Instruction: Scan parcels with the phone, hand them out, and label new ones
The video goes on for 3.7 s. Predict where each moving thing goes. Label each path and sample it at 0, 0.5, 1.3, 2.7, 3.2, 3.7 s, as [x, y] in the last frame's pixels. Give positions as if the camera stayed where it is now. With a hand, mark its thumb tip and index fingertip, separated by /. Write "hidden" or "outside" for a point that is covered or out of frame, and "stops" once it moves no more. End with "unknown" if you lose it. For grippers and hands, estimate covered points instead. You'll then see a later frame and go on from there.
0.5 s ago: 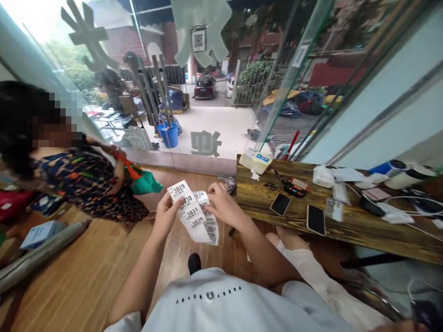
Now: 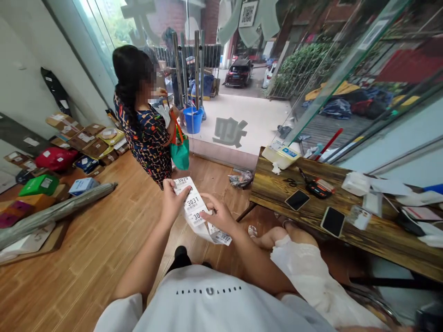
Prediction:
strip of numbered white labels: [197, 211] [143, 217] [150, 226] hidden [171, 181] outside
left hand: [189, 187]/[174, 187] [145, 209]/[153, 198] [158, 209]/[156, 213] unknown
right hand: [199, 213]/[197, 197] [146, 207]/[151, 200] [162, 207]/[165, 209] [281, 160]/[282, 162] [177, 182]/[175, 185] [7, 252]/[21, 247]

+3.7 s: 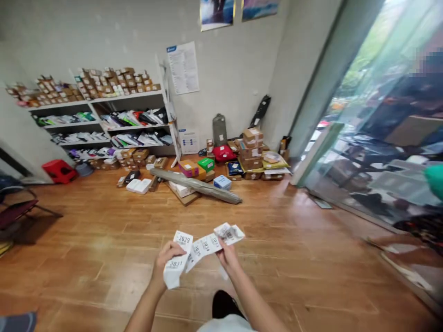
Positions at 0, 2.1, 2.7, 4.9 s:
strip of numbered white labels: [199, 250] [107, 146] [117, 146] hidden
right hand: [216, 239]/[218, 238] [116, 138]/[119, 140] [118, 142]/[125, 142] [156, 127]/[157, 127]

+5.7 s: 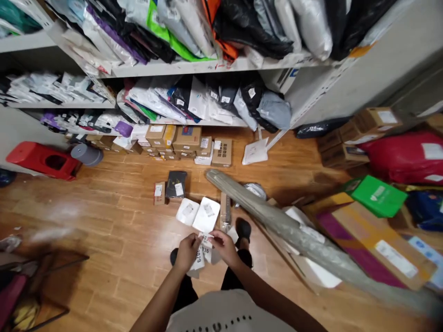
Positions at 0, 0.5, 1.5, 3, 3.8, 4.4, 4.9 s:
strip of numbered white labels: [203, 252] [157, 248] [155, 214] [158, 212] stops
small white number sticker: hidden hidden hidden [162, 206] [173, 199] [171, 201] [162, 206]
left hand: [200, 236]/[198, 244] [158, 233]/[157, 241] [156, 209]/[157, 210] [155, 205]/[157, 205] [154, 205]/[156, 207] [155, 205]/[156, 207] [155, 206]/[159, 204]
right hand: [206, 236]/[206, 236] [162, 231]/[162, 231] [160, 205]/[159, 205] [163, 205]/[164, 205] [174, 200]/[174, 199] [172, 200]/[173, 200] [163, 205]/[163, 205]

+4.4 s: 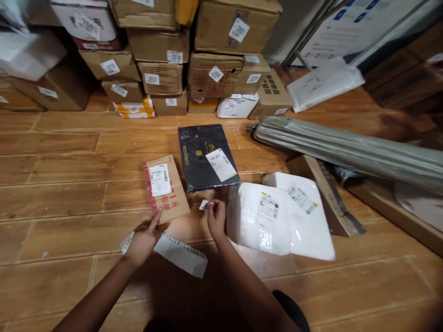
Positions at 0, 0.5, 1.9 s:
small white number sticker: [205, 205] [180, 231] [178, 228]
left hand: [153, 236]/[157, 238] [154, 236]/[163, 227] [150, 236]/[155, 236]
right hand: [209, 203]/[209, 203] [182, 227]/[182, 226] [185, 226]/[182, 223]

